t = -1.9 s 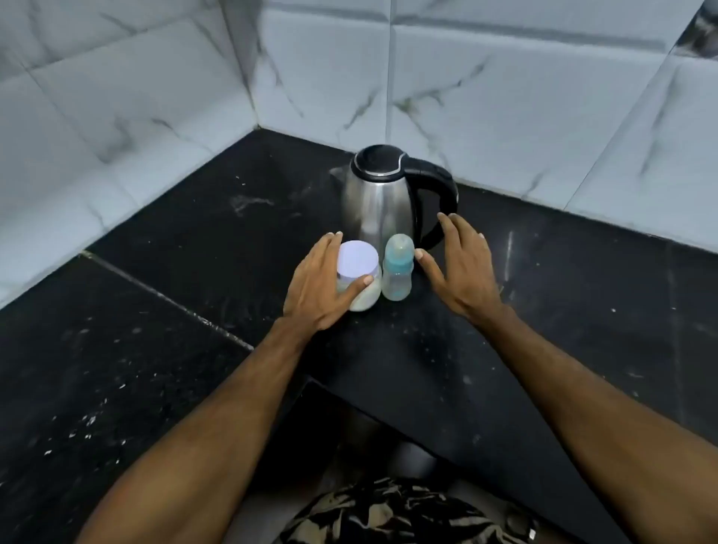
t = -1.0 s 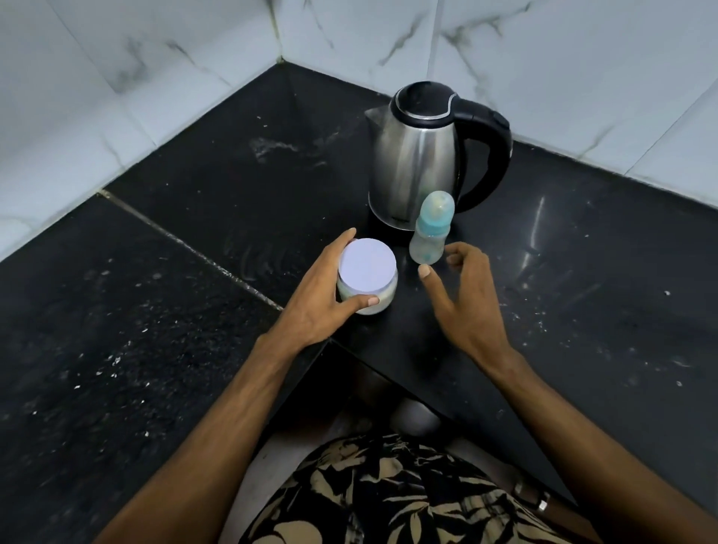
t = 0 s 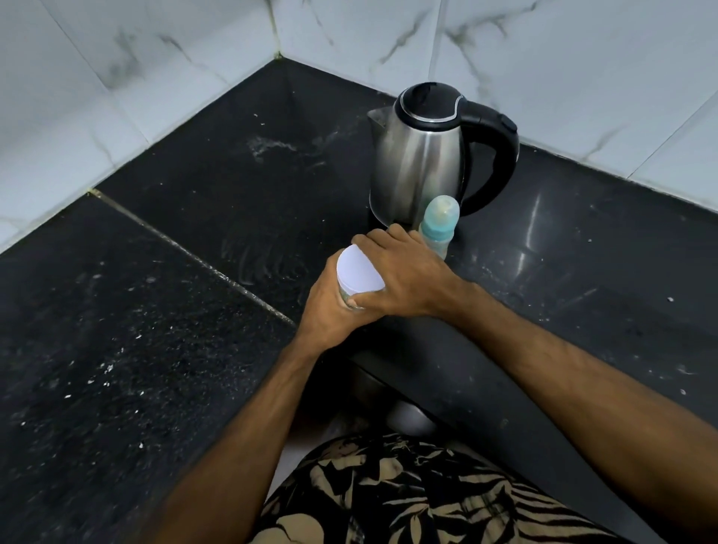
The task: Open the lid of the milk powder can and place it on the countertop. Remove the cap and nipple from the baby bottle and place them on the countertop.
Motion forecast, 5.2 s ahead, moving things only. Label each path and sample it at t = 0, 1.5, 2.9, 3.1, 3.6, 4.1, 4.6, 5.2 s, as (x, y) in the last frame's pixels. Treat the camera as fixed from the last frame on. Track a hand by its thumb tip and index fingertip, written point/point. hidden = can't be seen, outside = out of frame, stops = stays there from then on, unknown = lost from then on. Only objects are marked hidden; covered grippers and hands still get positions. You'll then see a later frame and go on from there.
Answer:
clear jar of milk powder: (359, 294) (362, 294) (361, 294) (362, 293) (366, 283) (368, 282) (370, 284) (376, 286)
lavender jar lid: (360, 270) (363, 267) (363, 267) (369, 263) (391, 257) (421, 329) (424, 345) (423, 347)
left hand: (391, 313)/(358, 248) (388, 317)/(359, 250) (392, 318)/(358, 250) (389, 317)/(361, 246) (385, 319)/(365, 252) (385, 316)/(357, 253) (391, 319)/(358, 254) (389, 273)/(352, 218)
right hand: (350, 296)/(355, 239) (352, 288)/(353, 230) (361, 298)/(341, 229) (368, 290)/(341, 229) (384, 283)/(388, 228) (418, 358)/(435, 317) (426, 378)/(435, 330) (436, 341)/(445, 301)

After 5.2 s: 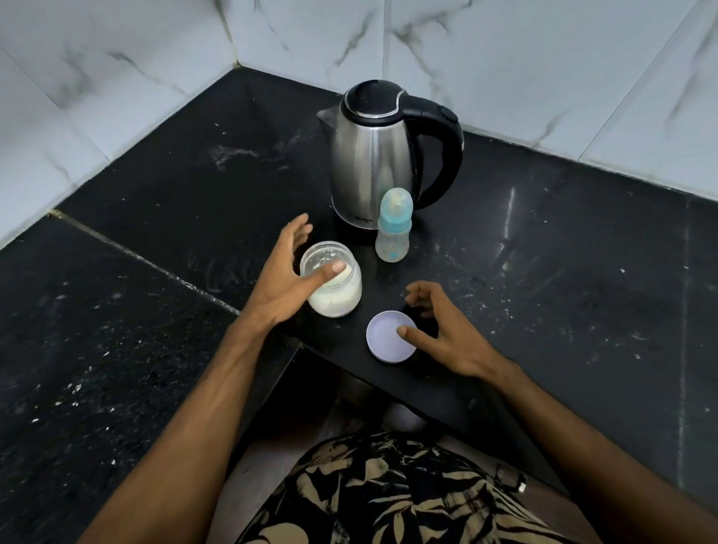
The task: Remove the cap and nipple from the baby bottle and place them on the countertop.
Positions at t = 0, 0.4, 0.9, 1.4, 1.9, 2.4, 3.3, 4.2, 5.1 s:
clear baby bottle: (393, 243) (393, 243) (411, 255) (439, 284) (439, 283) (441, 283) (441, 281) (437, 279) (429, 280)
clear dome bottle cap: (396, 203) (396, 203) (415, 214) (443, 248) (449, 248) (526, 209) (559, 260) stops
bottle nipple with teal ring: (395, 220) (395, 220) (413, 228) (439, 258) stops
left hand: (345, 266)/(309, 217) (406, 232)/(382, 176) (431, 240)/(411, 207) (446, 276)/(435, 238) (453, 282)/(439, 246) (449, 288)/(440, 247) (449, 288)/(436, 246) (444, 282)/(437, 245) (442, 278)/(433, 252)
right hand: (399, 329)/(407, 290) (415, 291)/(426, 255) (423, 236)/(439, 210) (423, 262)/(438, 226) (426, 263)/(445, 226) (503, 217)/(534, 191) (531, 257)/(583, 234) (428, 265)/(457, 235) (418, 261)/(448, 223)

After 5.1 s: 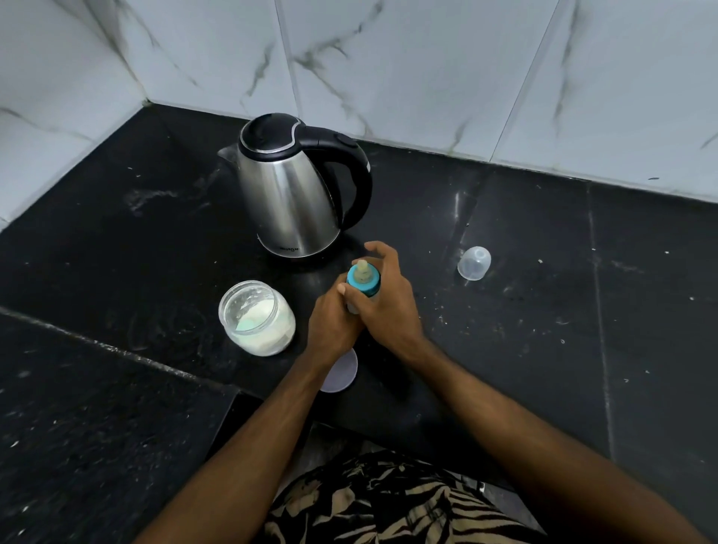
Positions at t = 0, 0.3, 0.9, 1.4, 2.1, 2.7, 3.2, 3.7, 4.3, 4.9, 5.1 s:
clear baby bottle: (358, 303) (362, 302) (363, 301) (363, 301) (364, 300) (364, 300) (365, 299) (365, 300) (364, 296) stops
bottle nipple with teal ring: (363, 277) (365, 277) (367, 278) (367, 278) (366, 277) (367, 276) (367, 277) (367, 277) (376, 267) (480, 298) (481, 304)
left hand: (373, 298)/(361, 272) (382, 309)/(370, 273) (383, 310)/(373, 273) (381, 305)/(371, 273) (381, 305)/(372, 273) (383, 305)/(372, 271) (381, 302)/(372, 275) (383, 303)/(372, 270) (384, 310)/(374, 273) stops
right hand: (341, 287)/(365, 244) (350, 296)/(359, 248) (356, 298)/(365, 252) (353, 297)/(369, 246) (355, 299)/(373, 241) (351, 292)/(372, 246) (353, 297)/(369, 248) (345, 298)/(369, 254) (367, 288)/(373, 238) (464, 314)/(472, 284) (466, 323)/(477, 285)

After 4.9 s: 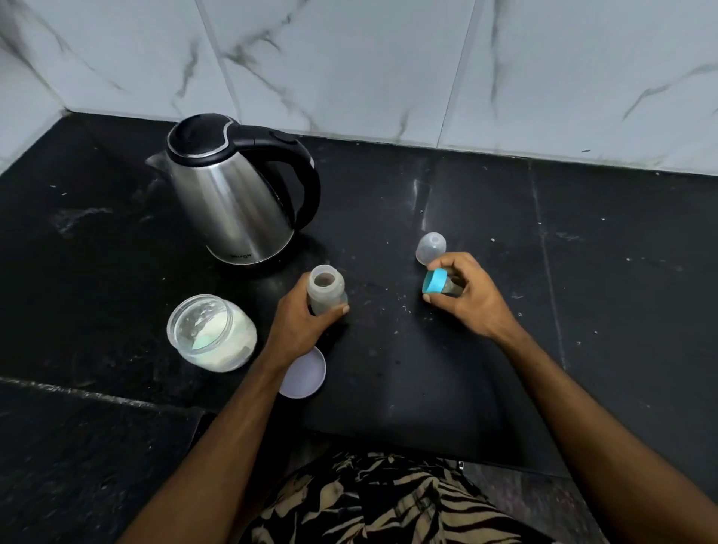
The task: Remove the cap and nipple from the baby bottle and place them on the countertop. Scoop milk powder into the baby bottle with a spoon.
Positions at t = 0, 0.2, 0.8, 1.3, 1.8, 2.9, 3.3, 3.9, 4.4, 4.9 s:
clear jar of milk powder: (213, 333) (213, 333) (213, 333) (213, 333) (213, 333) (216, 341) (217, 343) (215, 348) (214, 347) (218, 341)
bottle nipple with teal ring: (439, 283) (440, 289) (441, 292) (425, 299) stops
mint green measuring scoop: (203, 339) (203, 339) (203, 339) (203, 339) (203, 339) (203, 339) (203, 339) (209, 353) (219, 361) (207, 343)
left hand: (346, 308)/(331, 276) (346, 309)/(331, 276) (348, 309)/(330, 276) (336, 329)/(286, 275) (266, 366)/(259, 358) (255, 365)/(195, 314) (255, 368)/(194, 315) (256, 368)/(187, 322) (254, 369)/(189, 322) (251, 362)/(185, 318)
right hand: (425, 300)/(429, 270) (429, 309)/(434, 270) (428, 313)/(434, 261) (384, 310)/(395, 276) (283, 341)/(282, 324) (223, 342)/(240, 336) (222, 342)/(237, 336) (207, 339)/(197, 327) (216, 349)/(212, 343) (224, 325)/(222, 325)

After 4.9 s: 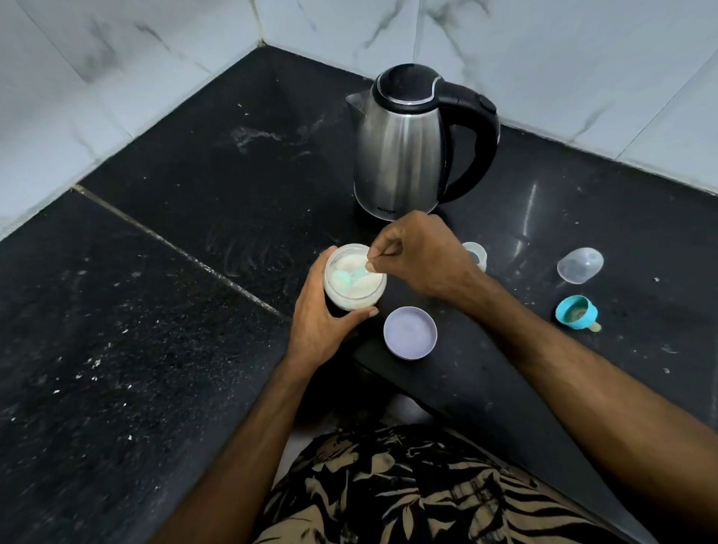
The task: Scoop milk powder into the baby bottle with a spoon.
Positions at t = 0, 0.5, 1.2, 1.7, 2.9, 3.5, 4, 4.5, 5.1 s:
mint green measuring scoop: (350, 277) (350, 276) (352, 271) (354, 296) (353, 278) (354, 272) (371, 240) (415, 214) (487, 229)
left hand: (377, 308)/(334, 249) (378, 308)/(335, 247) (377, 310)/(333, 248) (381, 313)/(340, 250) (378, 309)/(337, 246) (379, 308)/(336, 245) (378, 298)/(341, 241) (390, 264)/(333, 196) (475, 292)/(438, 232)
right hand: (373, 266)/(372, 265) (369, 265)/(368, 265) (375, 260)/(378, 258) (366, 280)/(367, 280) (372, 267)/(374, 266) (373, 260)/(376, 258) (399, 234)/(401, 231) (448, 213)/(450, 210) (521, 230)/(524, 229)

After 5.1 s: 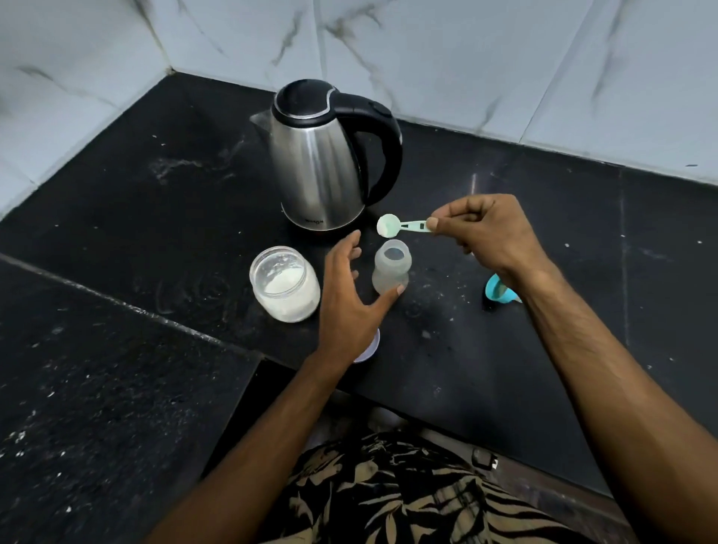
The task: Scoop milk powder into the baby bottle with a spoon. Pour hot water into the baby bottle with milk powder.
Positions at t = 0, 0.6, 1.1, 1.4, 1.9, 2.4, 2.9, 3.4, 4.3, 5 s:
mint green measuring scoop: (399, 225) (408, 246) (402, 250) (394, 252) (394, 252) (395, 254) (405, 240) (348, 232) (279, 280) (272, 288)
left hand: (401, 286)/(358, 235) (410, 278)/(374, 235) (410, 278)/(374, 235) (409, 280)/(381, 244) (409, 277)/(387, 247) (408, 277)/(388, 248) (409, 278)/(388, 246) (386, 315)/(354, 266) (378, 315)/(347, 285) (409, 288)/(382, 245)
right hand: (428, 221)/(432, 220) (434, 241)/(439, 240) (424, 240)/(422, 238) (406, 239)/(393, 236) (401, 255)/(396, 247) (400, 258)/(394, 249) (427, 219)/(427, 215) (376, 211)/(376, 205) (292, 248)/(288, 253) (380, 190)/(379, 194)

